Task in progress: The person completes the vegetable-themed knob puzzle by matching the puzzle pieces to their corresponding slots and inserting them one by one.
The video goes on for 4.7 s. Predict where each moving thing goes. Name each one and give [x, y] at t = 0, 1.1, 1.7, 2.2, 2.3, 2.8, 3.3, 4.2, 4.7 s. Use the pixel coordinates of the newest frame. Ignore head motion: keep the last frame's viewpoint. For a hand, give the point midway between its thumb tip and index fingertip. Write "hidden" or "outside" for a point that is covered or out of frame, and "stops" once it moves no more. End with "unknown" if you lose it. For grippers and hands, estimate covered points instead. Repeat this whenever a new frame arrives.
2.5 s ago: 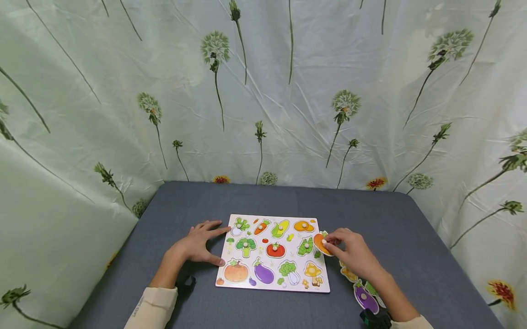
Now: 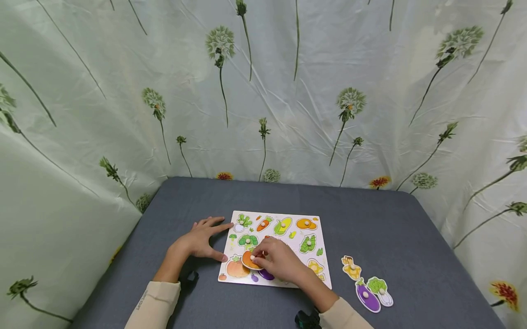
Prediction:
orange pumpkin puzzle piece: [253, 260] [237, 268] stops
right hand: [249, 262] [233, 270] [233, 270] [236, 268] [239, 265] [268, 250] [295, 245] [338, 257] [350, 276]

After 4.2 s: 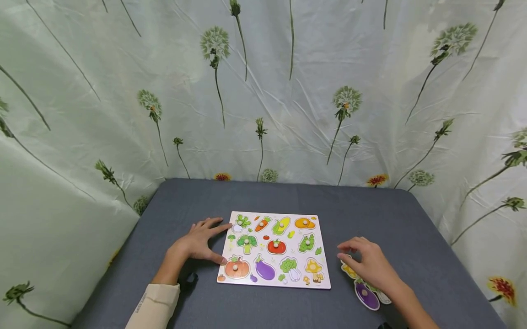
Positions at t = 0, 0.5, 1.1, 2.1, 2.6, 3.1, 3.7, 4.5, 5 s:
purple eggplant puzzle piece: [366, 295] [366, 295] [366, 294] [358, 267] [340, 246] [321, 240] [299, 243] [280, 250] [267, 261]
right hand: [337, 255] [349, 274] [356, 291] [356, 272] [338, 249] [319, 243] [298, 246] [276, 254] [262, 264]

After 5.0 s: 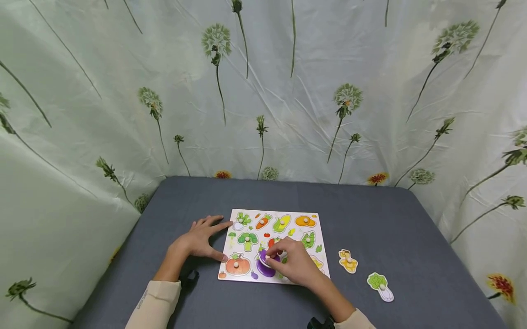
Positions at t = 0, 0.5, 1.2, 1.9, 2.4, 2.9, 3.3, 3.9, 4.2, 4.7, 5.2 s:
right hand: [263, 261] [259, 268] [258, 269] [259, 269] [275, 258] [293, 253] [313, 252] [339, 256] [354, 263] [371, 278] [377, 289]

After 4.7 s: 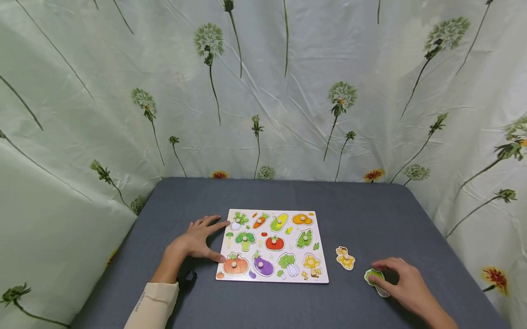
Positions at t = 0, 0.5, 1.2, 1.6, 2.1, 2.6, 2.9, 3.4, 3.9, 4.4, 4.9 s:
green and white cabbage puzzle piece: [377, 282] [377, 281] [371, 275] [344, 257] [323, 252] [312, 252] [305, 254] [297, 259] [291, 262] stops
right hand: [368, 275] [374, 285] [372, 281] [344, 263] [322, 257] [311, 256] [304, 259] [296, 264] [292, 267] [287, 268] [288, 269]

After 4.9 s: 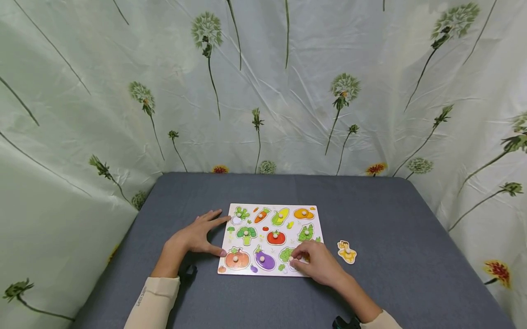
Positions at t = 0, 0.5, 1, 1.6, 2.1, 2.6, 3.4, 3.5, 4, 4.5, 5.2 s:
yellow mushroom puzzle piece: [347, 252] [347, 252] [347, 252] [347, 252] [347, 252] [346, 253] [347, 252] [347, 251] [346, 248] [346, 246] [334, 246]
right hand: [289, 264] [289, 263] [307, 253] [334, 248] [341, 250] [343, 252] [345, 254] [345, 253] [345, 251] [344, 248] [331, 250]

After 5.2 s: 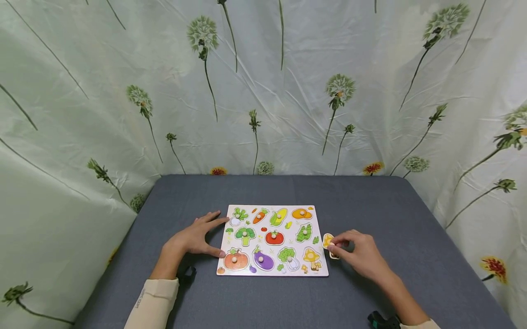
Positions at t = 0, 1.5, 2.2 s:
yellow mushroom puzzle piece: [331, 245] [311, 258] [311, 258]
right hand: [329, 249] [308, 262] [308, 262]

